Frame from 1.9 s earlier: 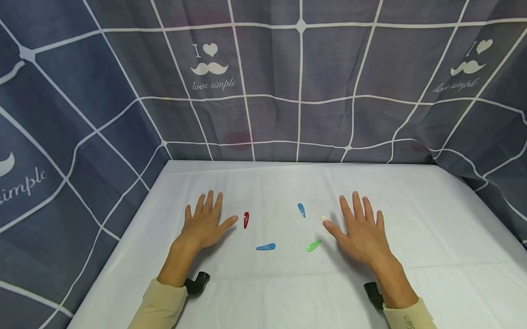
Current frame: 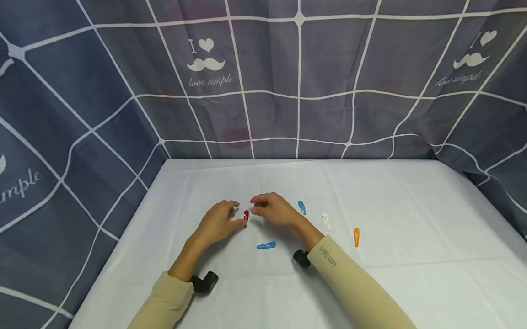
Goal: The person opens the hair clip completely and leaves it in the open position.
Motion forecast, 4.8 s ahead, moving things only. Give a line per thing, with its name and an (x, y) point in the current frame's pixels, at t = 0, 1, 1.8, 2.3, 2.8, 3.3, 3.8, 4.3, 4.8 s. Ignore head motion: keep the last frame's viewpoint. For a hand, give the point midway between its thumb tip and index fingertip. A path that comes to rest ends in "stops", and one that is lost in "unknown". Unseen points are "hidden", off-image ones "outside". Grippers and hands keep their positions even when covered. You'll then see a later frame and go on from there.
left hand: (239, 216) (237, 225) (238, 223) (238, 224) (241, 226) (241, 220) stops
right hand: (249, 208) (250, 214) (253, 217) (253, 219) (253, 220) (252, 217) (252, 213) (254, 215) (254, 217)

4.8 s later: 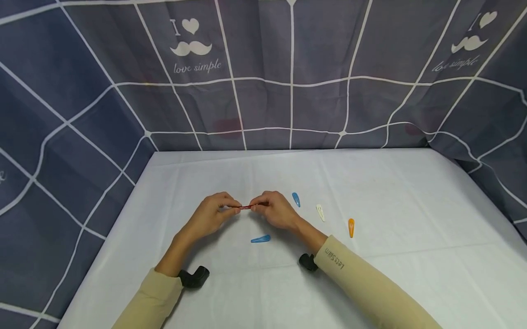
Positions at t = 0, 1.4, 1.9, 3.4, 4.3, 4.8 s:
left hand: (238, 212) (236, 213) (235, 213) (235, 213) (242, 224) (250, 236)
right hand: (248, 211) (248, 212) (249, 212) (251, 212) (261, 220) (265, 232)

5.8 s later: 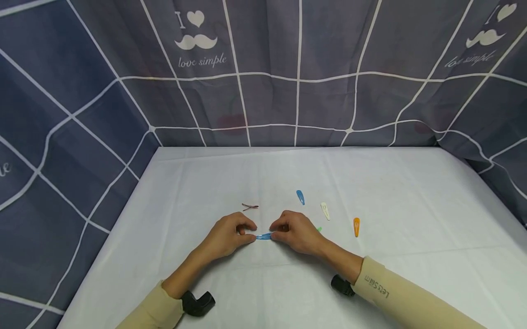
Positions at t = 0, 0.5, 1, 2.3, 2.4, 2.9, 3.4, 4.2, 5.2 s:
left hand: (253, 238) (254, 240) (256, 242) (255, 240) (255, 239) (259, 237) (261, 238) (263, 245) (261, 250)
right hand: (269, 237) (269, 240) (271, 242) (270, 240) (270, 240) (269, 236) (272, 239) (275, 243) (274, 248)

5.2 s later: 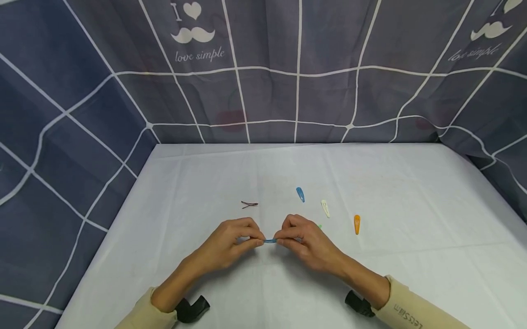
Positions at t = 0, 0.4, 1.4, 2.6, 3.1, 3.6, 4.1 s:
blue hair clip: (269, 241) (269, 239) (253, 222) stops
left hand: (261, 248) (263, 246) (245, 229) (244, 226) (243, 226) (244, 223) (264, 224)
right hand: (274, 246) (274, 244) (256, 227) (256, 225) (256, 225) (257, 222) (280, 223)

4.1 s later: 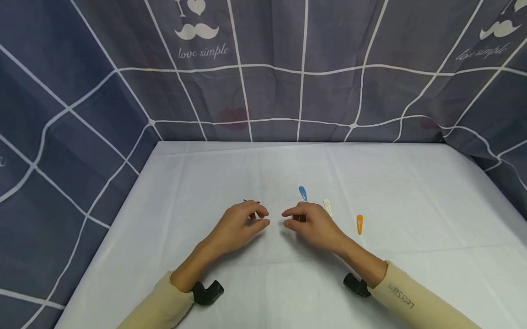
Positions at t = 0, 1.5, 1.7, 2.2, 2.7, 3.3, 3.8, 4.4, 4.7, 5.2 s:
left hand: (266, 223) (312, 238) (312, 238) (311, 238) (311, 238) (309, 240) (310, 240) (309, 231) stops
right hand: (282, 223) (322, 229) (323, 231) (324, 232) (323, 233) (323, 241) (320, 240) (318, 233) stops

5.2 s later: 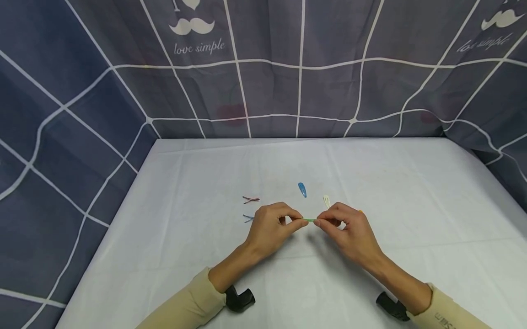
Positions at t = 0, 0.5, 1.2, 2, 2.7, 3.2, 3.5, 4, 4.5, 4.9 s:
green hair clip: (310, 220) (309, 219) (309, 220) (308, 221) (303, 220) (300, 221) (297, 223) (287, 214) (275, 201) (273, 200)
left hand: (305, 225) (304, 225) (303, 225) (303, 227) (298, 224) (293, 225) (290, 226) (279, 217) (267, 207) (266, 203)
right hand: (316, 225) (316, 226) (316, 225) (314, 227) (309, 227) (305, 228) (301, 232) (290, 221) (279, 206) (278, 204)

